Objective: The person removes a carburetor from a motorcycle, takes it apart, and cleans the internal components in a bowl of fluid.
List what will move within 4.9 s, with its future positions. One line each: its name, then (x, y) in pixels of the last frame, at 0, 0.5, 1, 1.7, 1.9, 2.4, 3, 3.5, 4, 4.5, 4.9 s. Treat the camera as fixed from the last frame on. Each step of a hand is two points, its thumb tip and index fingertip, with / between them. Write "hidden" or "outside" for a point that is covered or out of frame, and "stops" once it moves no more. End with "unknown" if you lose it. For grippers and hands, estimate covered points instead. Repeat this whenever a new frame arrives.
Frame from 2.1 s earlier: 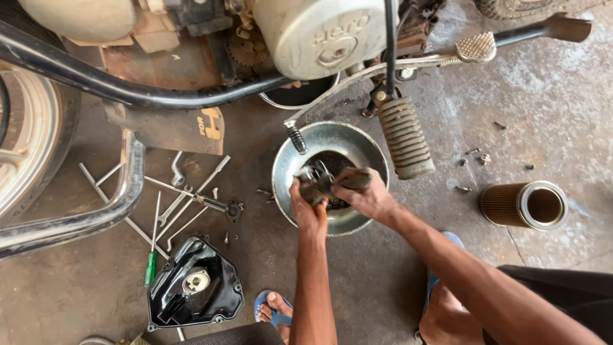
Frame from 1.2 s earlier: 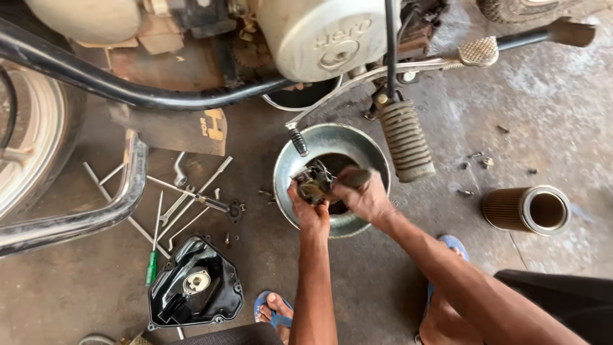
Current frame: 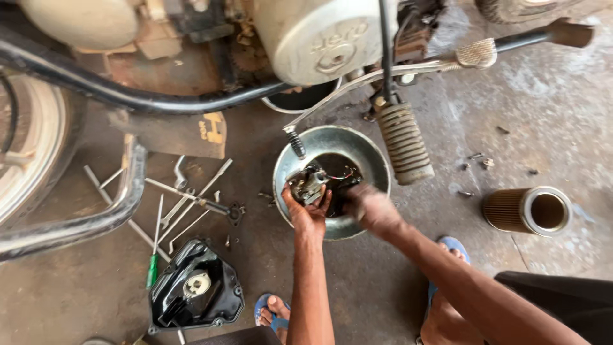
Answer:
metal carburetor body: (308, 186) (311, 187) (306, 185) (315, 182) (308, 183) (307, 180) (312, 186) (319, 190) (328, 192) stops
wooden-handled cleaning brush: (351, 198) (347, 183) (341, 180) (340, 171) (340, 204) (337, 193) (337, 181) (362, 193) (335, 171) (347, 178) (353, 176)
left hand: (282, 185)/(300, 178) (280, 188)/(307, 176) (278, 187)/(303, 174) (294, 177)/(300, 173) (285, 176)/(302, 168) (285, 179)/(304, 176) (297, 181)/(301, 180) (295, 183)/(301, 181) (304, 183)/(303, 182) stops
right hand: (346, 204)/(345, 192) (344, 186)/(339, 180) (343, 189)/(337, 183) (337, 181)/(333, 179) (335, 201)/(333, 194) (336, 194)/(338, 187) (343, 185)/(336, 178) (358, 192)/(358, 185) (333, 176)/(331, 174) (346, 180)/(349, 177) (344, 179)/(345, 174)

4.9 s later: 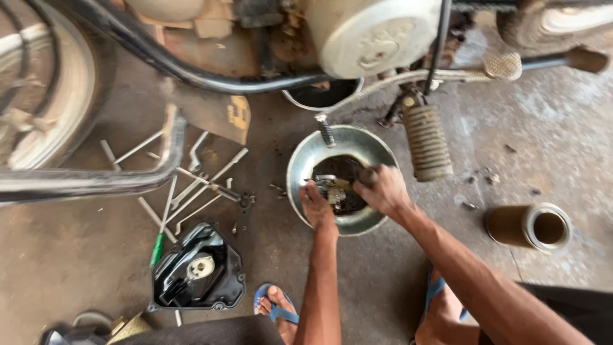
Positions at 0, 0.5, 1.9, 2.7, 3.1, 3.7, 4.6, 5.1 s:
metal carburetor body: (329, 190) (327, 193) (328, 204) (332, 199) stops
wooden-handled cleaning brush: (359, 179) (369, 185) (354, 174) (351, 177) (360, 175) (371, 168) (369, 166) (367, 165)
left hand: (307, 183)/(302, 184) (303, 180)/(311, 181) (318, 183)/(323, 189) (318, 184)/(327, 191) (317, 184)/(328, 189) (319, 183)/(325, 185) (321, 184)/(323, 184) (315, 181)/(324, 186)
right hand: (350, 181)/(352, 177) (362, 187)/(361, 177) (349, 182)/(350, 173) (353, 181)/(347, 175) (358, 179)/(354, 173) (363, 174)/(359, 169) (360, 174)/(359, 166) (366, 175)/(358, 172)

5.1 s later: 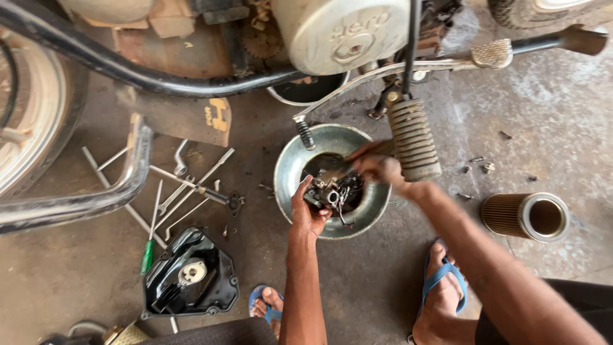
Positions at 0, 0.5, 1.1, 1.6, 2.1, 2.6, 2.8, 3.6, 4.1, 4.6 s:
metal carburetor body: (327, 194) (326, 194) (319, 183) (314, 179) (309, 179) (318, 191) (316, 190) (325, 188) stops
wooden-handled cleaning brush: (362, 159) (365, 163) (363, 185) (365, 188) (359, 195) (358, 165) (351, 183) (345, 172) (360, 168) (349, 172)
left hand: (309, 177)/(319, 182) (312, 177)/(320, 182) (301, 174)/(305, 174) (291, 179)/(297, 175) (288, 178)/(298, 172) (296, 181)/(302, 176) (295, 180)/(303, 176) (304, 170)/(316, 168) (304, 174)/(321, 171) (304, 176)/(315, 175)
right hand: (362, 170)/(353, 167) (352, 172)/(348, 165) (360, 191)/(357, 188) (349, 197)/(349, 191) (350, 204)/(353, 194) (371, 166)/(362, 162) (353, 184)/(344, 176) (330, 174)/(334, 161) (353, 160)/(351, 164) (352, 182)/(344, 173)

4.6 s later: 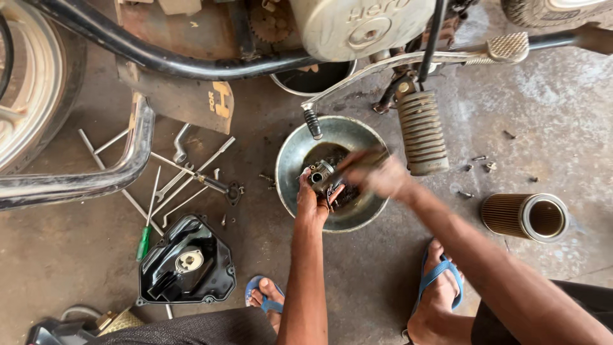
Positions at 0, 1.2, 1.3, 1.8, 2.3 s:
wooden-handled cleaning brush: (352, 166) (365, 168) (359, 181) (352, 170) (352, 172)
right hand: (356, 177)/(347, 167) (358, 179)/(356, 167) (355, 192)/(353, 181) (346, 178)/(343, 170) (346, 179)/(343, 174)

